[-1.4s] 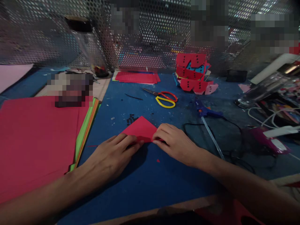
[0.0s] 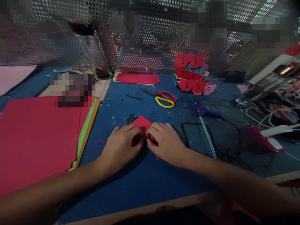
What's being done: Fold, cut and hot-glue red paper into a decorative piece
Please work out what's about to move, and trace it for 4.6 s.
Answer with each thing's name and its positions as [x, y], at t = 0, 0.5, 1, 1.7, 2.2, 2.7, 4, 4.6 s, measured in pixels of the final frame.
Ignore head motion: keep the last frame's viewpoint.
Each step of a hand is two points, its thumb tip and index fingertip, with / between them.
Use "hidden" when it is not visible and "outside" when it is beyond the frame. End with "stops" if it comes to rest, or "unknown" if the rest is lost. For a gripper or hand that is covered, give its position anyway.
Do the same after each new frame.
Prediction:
left hand: [141, 137]/[140, 140] [138, 138]/[139, 140] [136, 139]/[136, 140] [131, 139]/[130, 142] [126, 140]/[125, 142] [124, 140]/[122, 143] [104, 142]/[102, 144] [121, 150]/[129, 144]
right hand: [149, 138]/[149, 139] [155, 137]/[154, 139] [160, 137]/[160, 139] [165, 136]/[165, 139] stops

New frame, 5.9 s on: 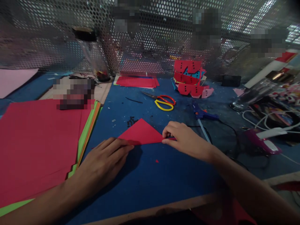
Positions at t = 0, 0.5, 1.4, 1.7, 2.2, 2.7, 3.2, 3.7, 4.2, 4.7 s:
folded red paper triangle: [142, 133] [137, 121] [151, 130] [155, 142] [162, 156] [164, 148] [152, 143] stops
blue hot glue gun: [200, 113] [200, 113] [200, 113] [200, 113] [200, 113] [200, 113] [199, 113] [199, 113] [209, 103] [177, 122]
left hand: [126, 153]/[135, 147] [133, 144]/[135, 139] [151, 140]/[149, 147] [150, 147]/[140, 156] [152, 158]/[148, 163] [152, 155]/[150, 148] [141, 151]/[135, 151] [139, 152]/[137, 151] [140, 152]/[137, 148] [137, 152]/[136, 149]
right hand: [164, 140]/[166, 140] [163, 137]/[165, 138] [158, 134]/[154, 130] [166, 123]/[163, 123] [160, 130]/[165, 136] [165, 122]/[168, 129] [209, 116]/[206, 109] [206, 116]/[204, 109] [204, 112]/[204, 106] [170, 136]/[165, 131]

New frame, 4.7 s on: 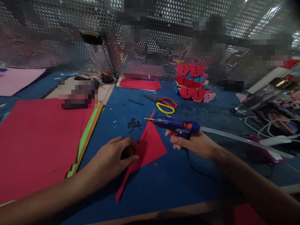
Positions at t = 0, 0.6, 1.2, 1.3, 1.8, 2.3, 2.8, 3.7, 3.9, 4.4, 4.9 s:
blue hot glue gun: [177, 126] [170, 137] [167, 145] [166, 146] [163, 150] [161, 152] [161, 153] [161, 150] [162, 149] [163, 145] [164, 142]
left hand: [137, 155]/[136, 151] [134, 154]/[133, 155] stops
right hand: [170, 140]/[165, 135] [167, 147]/[166, 143] [166, 154]/[174, 154] [166, 155]/[173, 155] [165, 158]/[167, 156] [164, 159]/[166, 158] [164, 159]/[167, 159] [165, 156]/[169, 157] [166, 155]/[169, 155] [165, 151]/[170, 152] [165, 147]/[172, 149]

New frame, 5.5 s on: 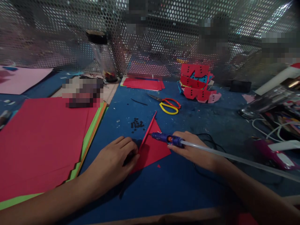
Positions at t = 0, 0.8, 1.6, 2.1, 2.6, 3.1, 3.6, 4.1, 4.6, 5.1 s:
blue hot glue gun: [169, 139] [169, 137] [180, 128] [201, 126] stops
left hand: [137, 152]/[135, 157] [137, 152]/[136, 156] [136, 151]/[135, 156] [137, 152]/[140, 150] [139, 152]/[142, 149] [137, 152]/[142, 150] [135, 149]/[139, 147] [135, 150]/[141, 150] [136, 149]/[141, 149] [132, 148]/[146, 144]
right hand: [170, 144]/[175, 147] [169, 141]/[174, 144] [178, 134]/[178, 132] [203, 131]/[204, 123] [186, 129]/[180, 123] [156, 127]/[151, 126] [159, 127]/[156, 127] [161, 132]/[160, 132] stops

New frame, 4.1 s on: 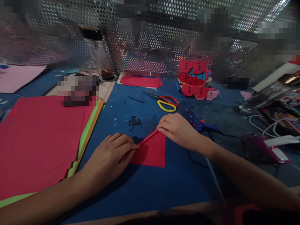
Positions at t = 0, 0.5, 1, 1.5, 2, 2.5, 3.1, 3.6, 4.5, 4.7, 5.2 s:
red and yellow handled scissors: [163, 101] [163, 101] [163, 101] [163, 101] [163, 101] [163, 101] [161, 100] [179, 99] [157, 121] stops
left hand: [132, 149]/[139, 148] [133, 147]/[139, 147] [130, 146]/[144, 142] [130, 146]/[144, 142] [128, 147]/[146, 141] stops
right hand: [159, 129]/[158, 130] [158, 128]/[159, 129] [158, 128]/[159, 129] [157, 134]/[151, 136] [159, 133]/[150, 137] [166, 111]/[162, 109] [166, 104]/[166, 98] [164, 103]/[169, 111] [144, 136]/[148, 131] [145, 134]/[149, 132] [146, 133]/[150, 133]

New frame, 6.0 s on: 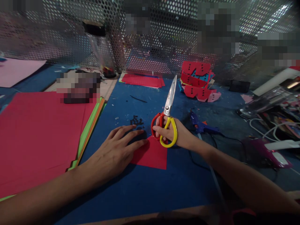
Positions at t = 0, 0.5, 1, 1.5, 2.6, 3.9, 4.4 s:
red and yellow handled scissors: [166, 118] [172, 114] [173, 113] [176, 111] [177, 111] [154, 132] [155, 131]
left hand: [130, 147]/[148, 141] [129, 147]/[148, 141] [129, 147]/[147, 141] [129, 147]/[148, 141] [135, 153]/[139, 156] [133, 157]/[132, 165] [133, 158]/[131, 166]
right hand: [153, 129]/[157, 129] [160, 124]/[164, 124] [160, 123]/[164, 124] [163, 121]/[167, 123] [165, 120]/[168, 122] [139, 151]/[143, 143] [141, 147]/[144, 141]

